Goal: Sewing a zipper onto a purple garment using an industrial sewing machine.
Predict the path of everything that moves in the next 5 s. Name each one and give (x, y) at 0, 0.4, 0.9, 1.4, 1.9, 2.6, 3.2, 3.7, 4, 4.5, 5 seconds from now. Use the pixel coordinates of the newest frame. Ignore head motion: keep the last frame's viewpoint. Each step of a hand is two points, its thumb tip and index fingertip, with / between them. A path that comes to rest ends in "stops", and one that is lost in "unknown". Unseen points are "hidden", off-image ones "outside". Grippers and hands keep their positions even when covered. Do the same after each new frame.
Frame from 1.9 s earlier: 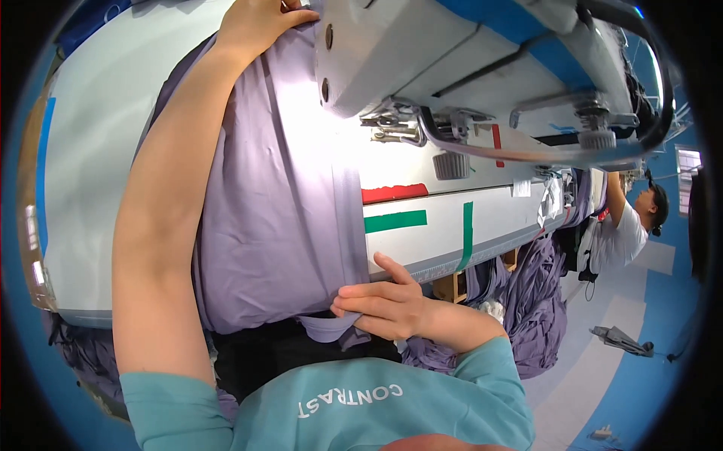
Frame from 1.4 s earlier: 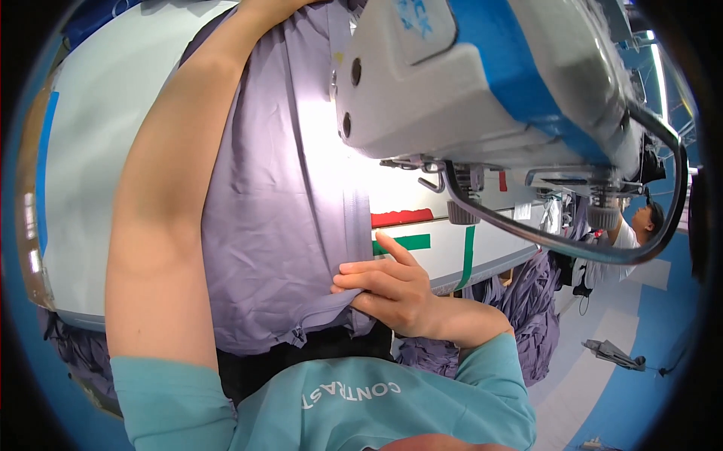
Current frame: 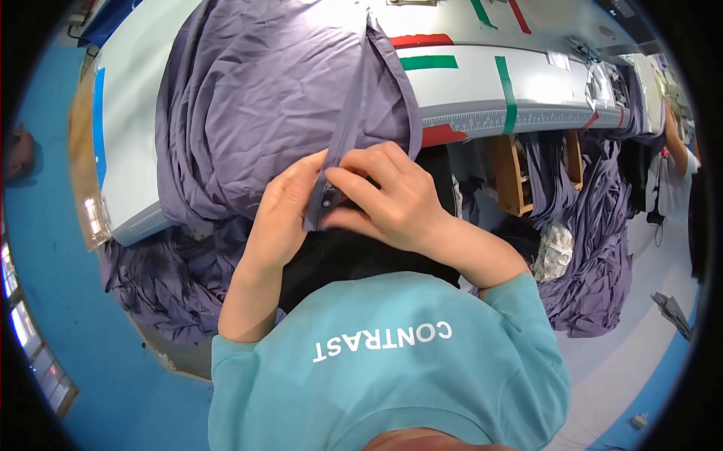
purple garment: (265, 107) (270, 106) (271, 104) (270, 107) (272, 103) (287, 114) (289, 123) (289, 126) (289, 123) (281, 112) (298, 97)
purple zipper: (345, 124) (344, 127) (314, 114) (316, 101) (313, 90) (382, 113) (386, 119) (387, 121) (388, 119) (384, 106) (389, 95)
left hand: (296, 166)/(335, 152) (336, 208)/(342, 164) (308, 191)/(312, 161) (355, 181)/(344, 149) (285, 156)/(267, 146) (395, 209)/(403, 191) (393, 221)/(397, 206) (400, 223)/(404, 210) (403, 222)/(408, 210) (403, 217)/(404, 214) outside
right hand: (340, 214)/(342, 175) (349, 201)/(349, 183) (404, 141)/(419, 128) (385, 199)/(382, 199) (381, 202)/(378, 202) (389, 202)/(389, 211) (397, 208)/(392, 224) (403, 211)/(393, 222) (407, 214)/(392, 225) (419, 192)/(408, 179) (409, 180)/(400, 178)

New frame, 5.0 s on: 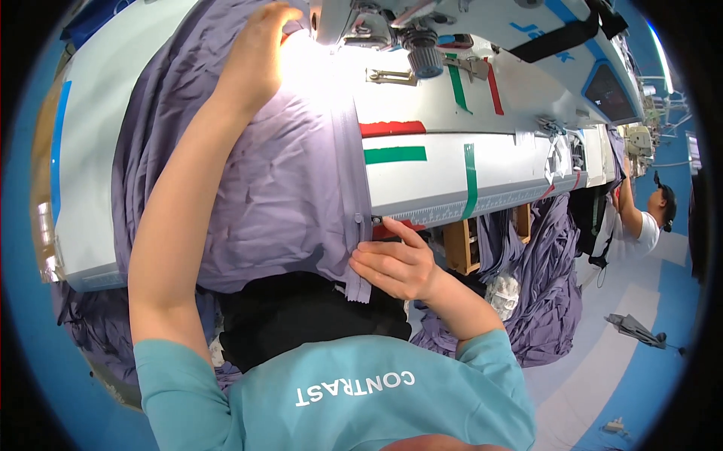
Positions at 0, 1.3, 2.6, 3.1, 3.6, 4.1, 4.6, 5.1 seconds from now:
purple garment: (260, 175) (269, 146) (260, 117) (226, 95) (205, 89) (206, 94) (202, 93) (200, 80)
purple zipper: (352, 180) (349, 140) (338, 108) (338, 112) (344, 116) (342, 110) (341, 103) (343, 97)
left hand: (291, 39)/(291, 19) outside outside (259, 122)/(268, 52) (304, 191)/(333, 137) (312, 189)/(338, 151) (310, 183)/(339, 132) (312, 171)/(342, 119)
right hand: (365, 264)/(356, 263) (367, 216)/(356, 211) (363, 146)/(343, 129) (366, 149)/(341, 133) (370, 163)/(350, 136) (363, 156)/(356, 139) (365, 155)/(354, 139) (371, 146)/(357, 123)

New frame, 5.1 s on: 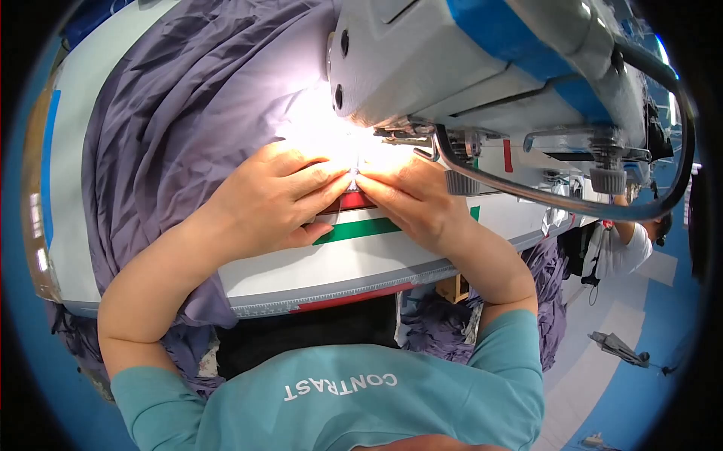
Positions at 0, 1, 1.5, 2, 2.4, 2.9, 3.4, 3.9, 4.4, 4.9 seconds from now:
purple garment: (198, 118) (190, 100) (193, 141) (232, 208) (224, 208) (177, 390) (239, 402) outside outside outside
purple zipper: (355, 152) (346, 126) (313, 134) (316, 178) (299, 162) hidden hidden hidden hidden outside
left hand: (318, 225)/(352, 178) (315, 178)/(317, 137) (258, 194)/(250, 137) (210, 50)/(199, 12) (169, 83)/(154, 57) outside/(137, 446) (264, 416)/(270, 387) unknown
right hand: (378, 201)/(366, 180) (387, 160)/(379, 143) outside unknown

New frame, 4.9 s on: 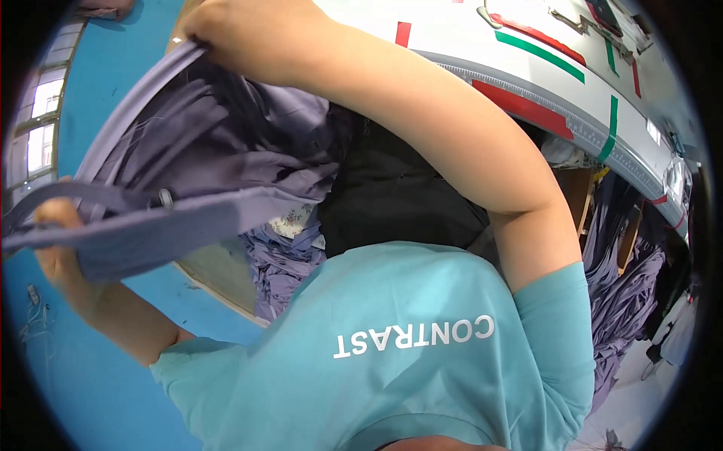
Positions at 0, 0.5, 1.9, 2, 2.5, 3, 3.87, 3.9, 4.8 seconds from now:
purple garment: (203, 163) (165, 170) (379, 111) (401, 135) (388, 133) (389, 135) (396, 149) (397, 147) (395, 140)
purple zipper: (141, 209) hidden hidden hidden (350, 161) (332, 142) (375, 163) (375, 161) (403, 178)

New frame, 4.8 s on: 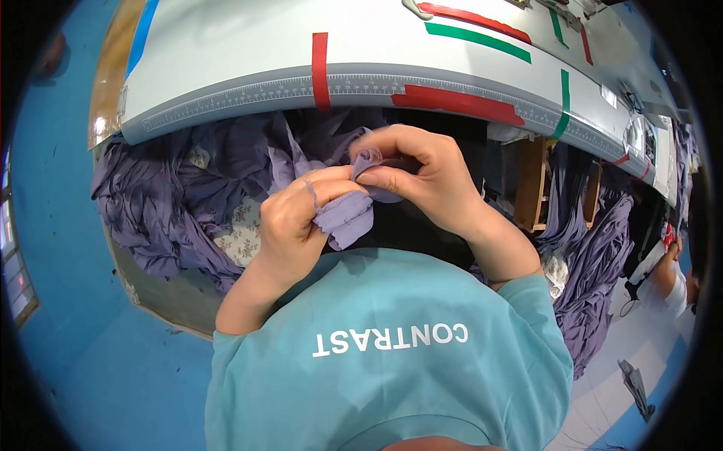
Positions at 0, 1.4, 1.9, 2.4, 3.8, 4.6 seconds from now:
purple garment: (328, 175) (382, 103) (390, 107) (407, 67) (420, 71) (420, 76)
purple zipper: (345, 214) (450, 74) (454, 52) (456, 52) (457, 44) (458, 44)
left hand: (344, 203)/(355, 188) (425, 15)/(460, 18) (425, 18)/(445, 14) (426, 23)/(452, 12) (436, 33)/(462, 13) (440, 28)/(464, 3)
right hand: (365, 179)/(368, 161) (401, 229)/(398, 220) (531, 221)/(530, 214) (507, 54)/(510, 51) (468, 12)/(467, 10) (482, 14)/(476, 7)

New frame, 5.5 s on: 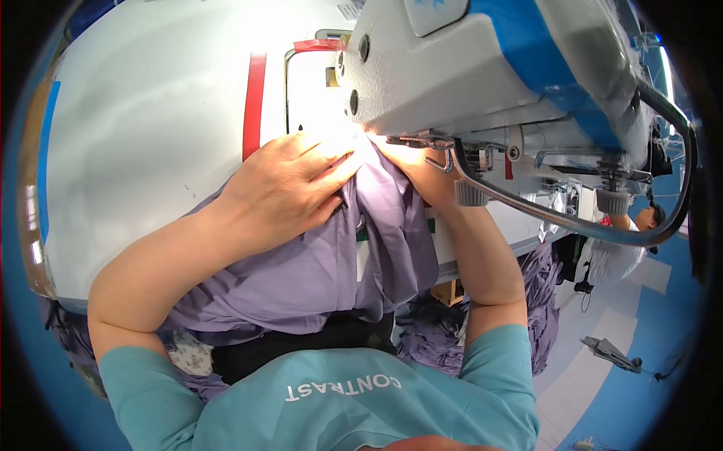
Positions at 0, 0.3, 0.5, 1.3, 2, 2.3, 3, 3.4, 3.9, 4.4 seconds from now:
purple garment: (311, 265) (313, 262) (314, 261) (259, 240) (275, 273) (302, 261) (319, 280) (316, 258) (318, 251) (326, 263)
left hand: (327, 196)/(356, 158) (327, 194)/(357, 158) (329, 191)/(357, 157) (205, 266)/(181, 196) (203, 285)/(191, 241) (361, 342)/(372, 318) (354, 373)/(359, 360) (382, 356)/(368, 349) (366, 296)/(387, 310) (340, 263)/(376, 238)
right hand: (387, 151)/(373, 132) (386, 145)/(376, 129) (392, 146)/(384, 132) (342, 271)/(337, 245) (301, 365)/(293, 338) (406, 307)/(416, 304) (415, 260)/(445, 200) (389, 291)/(403, 288) (376, 321)/(386, 315) (369, 285)/(364, 266)

